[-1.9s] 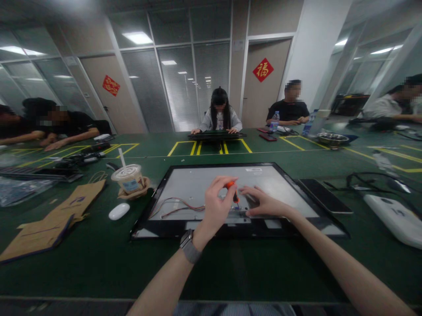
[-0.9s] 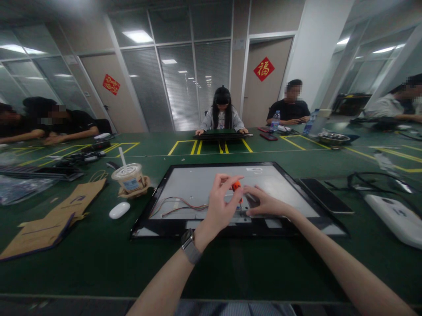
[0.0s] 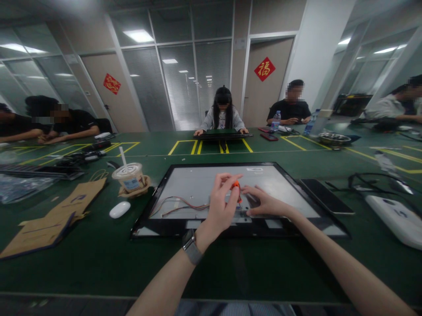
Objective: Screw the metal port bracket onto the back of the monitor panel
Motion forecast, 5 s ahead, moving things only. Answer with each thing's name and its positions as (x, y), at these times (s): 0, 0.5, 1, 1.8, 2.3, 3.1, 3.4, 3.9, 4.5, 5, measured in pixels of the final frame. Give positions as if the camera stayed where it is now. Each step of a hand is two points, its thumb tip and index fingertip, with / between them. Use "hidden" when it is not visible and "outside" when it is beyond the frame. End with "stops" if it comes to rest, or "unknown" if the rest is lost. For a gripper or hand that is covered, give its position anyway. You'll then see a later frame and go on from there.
left hand: (237, 186)/(243, 177) (235, 186)/(242, 176) (236, 186)/(241, 179) (233, 181)/(240, 177) (231, 180)/(240, 176) (232, 181)/(240, 173) (237, 185)/(239, 178) stops

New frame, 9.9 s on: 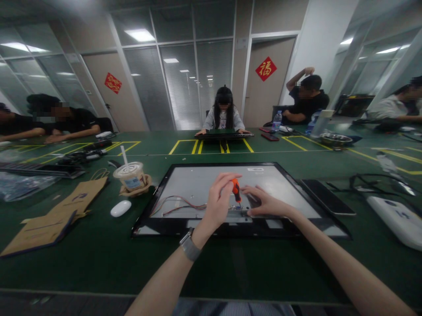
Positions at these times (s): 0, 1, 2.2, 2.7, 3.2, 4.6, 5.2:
left hand: (233, 181)/(242, 179) (237, 186)/(242, 176) (239, 192)/(243, 175) (240, 191)/(241, 177) (241, 192)/(241, 178) (237, 192)/(243, 175) (241, 190)/(241, 176)
right hand: (246, 215)/(239, 195) (250, 195)/(245, 188) stops

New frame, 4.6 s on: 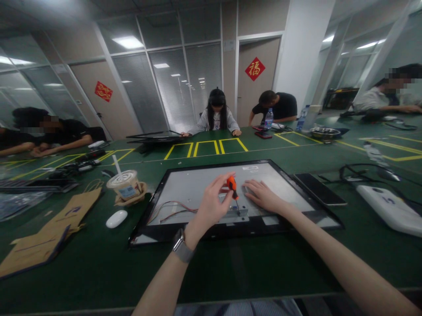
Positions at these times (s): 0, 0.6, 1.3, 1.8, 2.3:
orange-handled screwdriver: (234, 190) (233, 191) (210, 187) (210, 188) (214, 190)
left hand: (231, 192)/(236, 174) (235, 190)/(235, 176) (213, 185)/(211, 172) (214, 186)/(212, 173) (217, 189)/(218, 175)

